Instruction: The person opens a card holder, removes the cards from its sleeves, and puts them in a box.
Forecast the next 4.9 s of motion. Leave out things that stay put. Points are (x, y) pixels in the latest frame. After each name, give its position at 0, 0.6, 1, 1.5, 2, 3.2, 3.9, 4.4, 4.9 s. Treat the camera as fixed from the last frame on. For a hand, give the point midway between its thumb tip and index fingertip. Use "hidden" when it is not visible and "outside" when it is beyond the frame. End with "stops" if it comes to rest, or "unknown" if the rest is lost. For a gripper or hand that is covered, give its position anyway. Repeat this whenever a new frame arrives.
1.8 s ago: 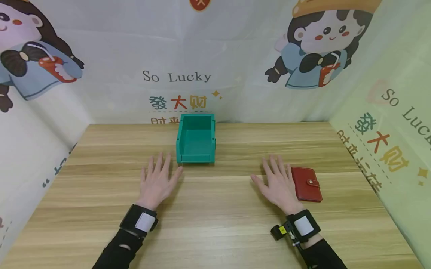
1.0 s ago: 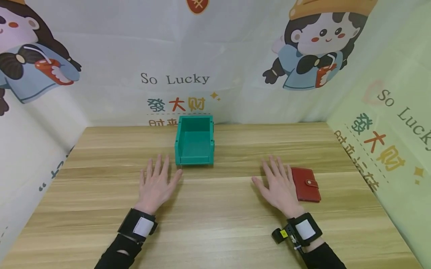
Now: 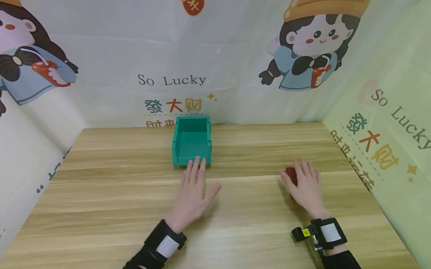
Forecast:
red card holder: (300, 184) (300, 183) (300, 184) (298, 184) (294, 185) (260, 194) (239, 195) (229, 195) (225, 194)
left hand: (206, 169) (238, 171) (254, 174) (273, 179) (275, 180) (245, 183) (226, 185) (214, 180) (214, 182)
right hand: (277, 165) (291, 165) (292, 167) (289, 167) (284, 167) (255, 181) (232, 187) (224, 189) (223, 187)

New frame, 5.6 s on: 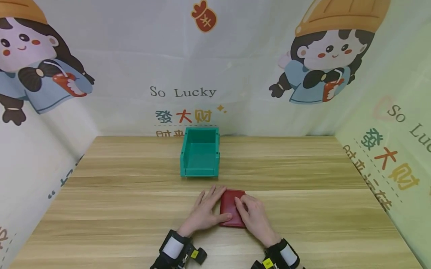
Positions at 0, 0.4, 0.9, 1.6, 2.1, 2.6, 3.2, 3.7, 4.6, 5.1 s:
right hand: (232, 199) (234, 199) (244, 198) (253, 202) (247, 195) (235, 196) (235, 194) (238, 195) (231, 204) (229, 205)

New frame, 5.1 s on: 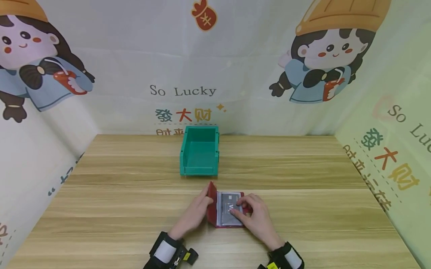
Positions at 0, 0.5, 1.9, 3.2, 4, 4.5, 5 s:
left hand: (208, 186) (200, 186) (204, 195) (218, 200) (217, 201) stops

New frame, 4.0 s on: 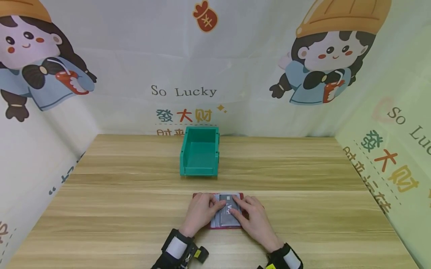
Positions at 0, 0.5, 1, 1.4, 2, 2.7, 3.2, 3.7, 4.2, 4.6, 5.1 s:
black VIP card: (229, 210) (229, 210) (226, 210) (225, 209) (218, 209) (205, 195) (199, 178) (198, 158) (202, 152) (205, 152) (207, 155)
left hand: (217, 201) (216, 201) (214, 200) (212, 200) (207, 200) (196, 188) (191, 169) (188, 148) (193, 149) (196, 151) (198, 154)

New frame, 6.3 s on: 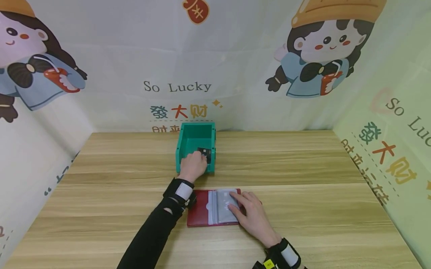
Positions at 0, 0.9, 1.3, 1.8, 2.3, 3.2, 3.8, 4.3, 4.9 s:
left hand: (199, 159) (213, 177) (216, 202) (216, 202) (214, 202) (214, 192) (208, 186) (199, 186) (194, 188)
right hand: (224, 196) (224, 195) (225, 195) (224, 193) (222, 187) (223, 197) (214, 199) (214, 199) (221, 193)

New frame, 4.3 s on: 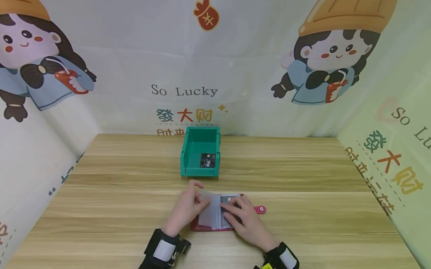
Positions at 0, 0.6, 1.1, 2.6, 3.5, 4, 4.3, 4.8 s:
black VIP card: (229, 211) (229, 211) (229, 211) (228, 211) (226, 211) (225, 211) (223, 211) (216, 211)
left hand: (202, 190) (198, 192) (207, 199) (214, 202) (215, 204) (214, 204) (212, 204) (207, 204)
right hand: (217, 204) (224, 198) stops

